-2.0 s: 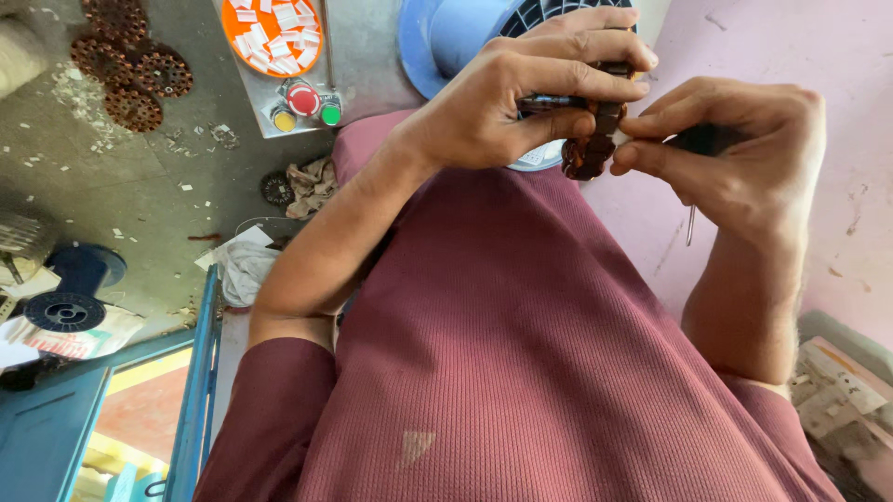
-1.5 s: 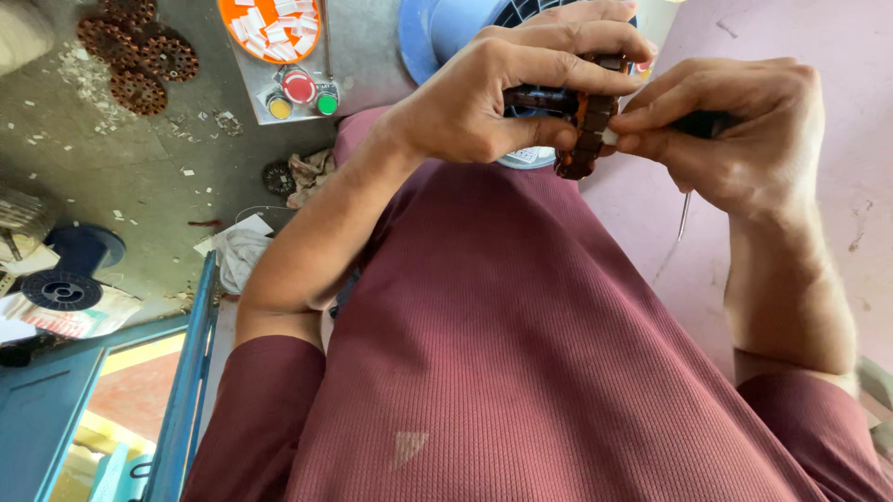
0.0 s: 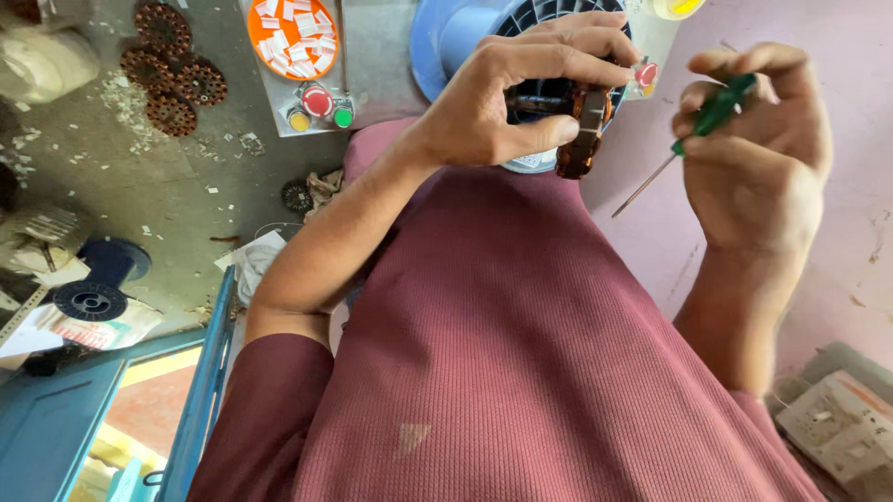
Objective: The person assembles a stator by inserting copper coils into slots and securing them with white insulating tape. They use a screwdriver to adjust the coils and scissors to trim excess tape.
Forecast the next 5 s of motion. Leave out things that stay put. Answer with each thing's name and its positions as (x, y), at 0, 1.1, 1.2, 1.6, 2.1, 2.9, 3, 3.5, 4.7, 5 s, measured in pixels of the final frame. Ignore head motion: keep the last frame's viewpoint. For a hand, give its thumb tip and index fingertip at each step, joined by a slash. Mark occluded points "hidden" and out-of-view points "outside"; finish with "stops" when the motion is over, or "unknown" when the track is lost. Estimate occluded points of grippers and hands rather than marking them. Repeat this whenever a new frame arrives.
copper-wound stator on a steel shaft: (587, 112) (592, 121) (592, 120) (593, 117) (592, 106) (605, 113) (606, 113) (603, 114) (597, 121) (594, 120)
green-handled screwdriver: (702, 127) (725, 145) (724, 145) (701, 145) (718, 224) (642, 219) (633, 221) (676, 214) (718, 128) (724, 97)
left hand: (561, 123)/(611, 86) (567, 123)/(613, 91) (563, 122)/(613, 90) (565, 123)/(612, 87) (583, 175)/(633, 74) (594, 126)/(625, 96) (595, 128)/(628, 97) (597, 130)/(624, 101) (589, 132)/(619, 107) (584, 129)/(617, 101)
right hand: (691, 125)/(747, 67) (666, 160)/(816, 161) (660, 161)/(816, 168) (656, 142)/(779, 147) (678, 191)/(803, 264) (624, 183)/(665, 279) (622, 180)/(662, 247) (654, 165)/(707, 227) (674, 106)/outside (674, 91)/(824, 7)

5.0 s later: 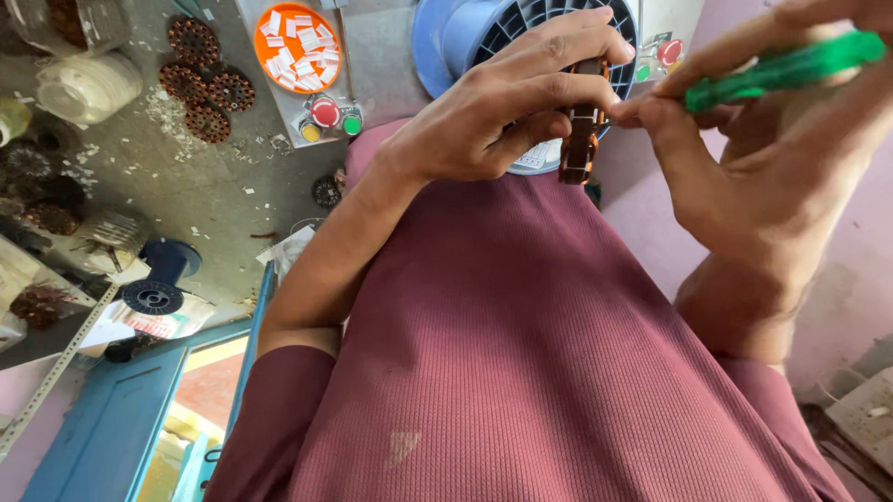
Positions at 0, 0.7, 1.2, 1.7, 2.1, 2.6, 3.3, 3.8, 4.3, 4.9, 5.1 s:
copper-wound stator on a steel shaft: (583, 120) (601, 102) (601, 102) (601, 102) (601, 102) (601, 102) (601, 102) (601, 102) (586, 127) stops
green-handled screwdriver: (719, 92) outside (797, 252) (698, 257) (640, 259) (692, 261) (682, 228) (659, 231) (666, 213) (647, 195) (651, 183)
small white insulating strip: hidden hidden hidden hidden hidden (617, 217) (611, 204) (595, 185) (611, 151) (595, 140) (593, 136)
left hand: (572, 130)/(601, 102) (429, 57)/(426, 22) (311, 39)/(293, 18) (305, 48)/(297, 36) (516, 184)/(521, 158) (599, 215)/(614, 215) (598, 214)/(605, 198) (582, 178)/(597, 170) (582, 160)/(620, 116) (574, 141)/(614, 105) (574, 139)/(611, 104)
right hand: (658, 91)/outside (717, 231)/(810, 274) outside (600, 410)/(552, 468) (554, 226)/(592, 217) (631, 214)/(659, 214) (616, 205)/(634, 189) (604, 178)/(629, 174) (613, 153)/(637, 154) (608, 142)/(617, 151) (611, 142)/(612, 145)

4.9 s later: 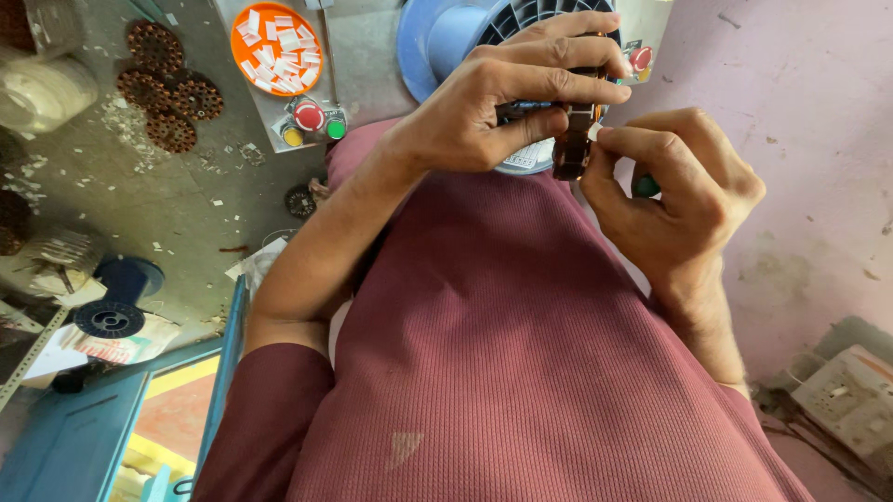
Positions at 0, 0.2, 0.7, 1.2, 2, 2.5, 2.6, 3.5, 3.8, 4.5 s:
green-handled screwdriver: (645, 184) (650, 172) (653, 146) (689, 127) (684, 140) (669, 138) (669, 137) (685, 120) (675, 124) (676, 109)
small white insulating strip: (594, 132) (594, 129) (590, 138) (593, 141) (590, 138) (589, 132) (586, 141) (590, 141) (584, 153) hidden
left hand: (571, 135)/(612, 99) (571, 133)/(610, 98) (572, 135)/(604, 106) (556, 153)/(611, 91) (550, 162)/(609, 88) (553, 164)/(609, 92) (551, 166)/(611, 94) (564, 169)/(618, 95) (546, 175)/(617, 103) (559, 167)/(617, 88)
right hand: (606, 135)/(617, 142) (610, 134)/(613, 137) (598, 124)/(608, 117) (605, 147)/(613, 120) (594, 141)/(605, 120) (591, 146)/(606, 138) (591, 152)/(604, 131) (604, 147)/(610, 135) (599, 147)/(603, 138) (595, 134)/(606, 120)

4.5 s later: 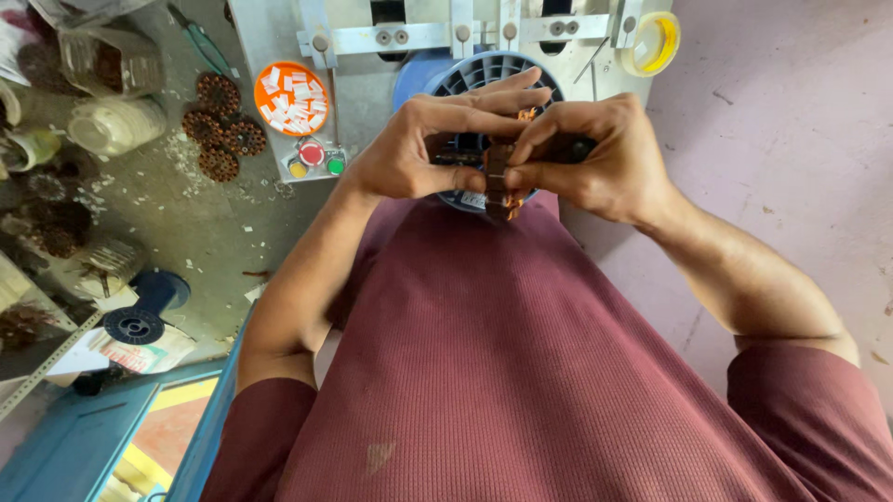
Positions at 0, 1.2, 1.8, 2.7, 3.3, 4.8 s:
green-handled screwdriver: (578, 149) hidden (554, 171) (612, 201) (532, 263) (553, 197)
left hand: (484, 197)/(522, 128) (480, 193)/(516, 120) (466, 203)/(493, 136) (466, 183)/(498, 138) (470, 186)/(503, 149) (490, 184)/(510, 152)
right hand: (510, 169)/(519, 156) (506, 182)/(521, 164) (500, 183)/(516, 176) (570, 197)/(672, 181) (522, 234)/(573, 298) (523, 187)/(583, 213)

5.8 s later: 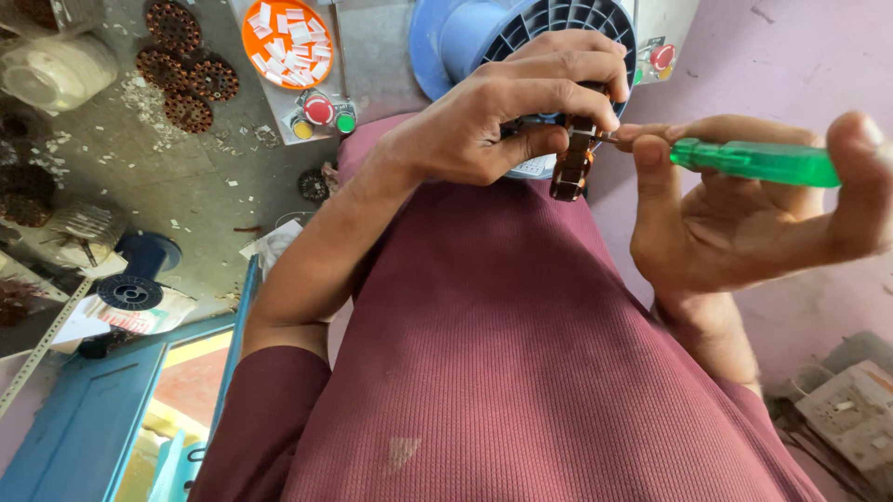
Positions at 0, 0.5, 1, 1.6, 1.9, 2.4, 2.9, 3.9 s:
copper-wound stator on a steel shaft: (576, 139) (576, 140) (569, 124) (574, 110) stops
green-handled screwdriver: (706, 156) (680, 174) (594, 313) (611, 294) (620, 282) (638, 260) (682, 283) (664, 275)
small white insulating strip: hidden hidden hidden hidden hidden (544, 212) (621, 238) (615, 228)
left hand: (574, 158)/(599, 130) (572, 157)/(608, 128) (538, 118)/(575, 85) (308, 36)/(302, 18) (306, 35)/(297, 22) (525, 196)/(532, 193) (606, 226)/(620, 231) (606, 219)/(621, 220)
right hand: (672, 124)/outside (629, 151)/(738, 156) (621, 334)/(586, 333) (640, 340)/(628, 326) (623, 341)/(610, 311) (573, 240)/(605, 221) (626, 230)/(659, 235) (617, 218)/(642, 219)

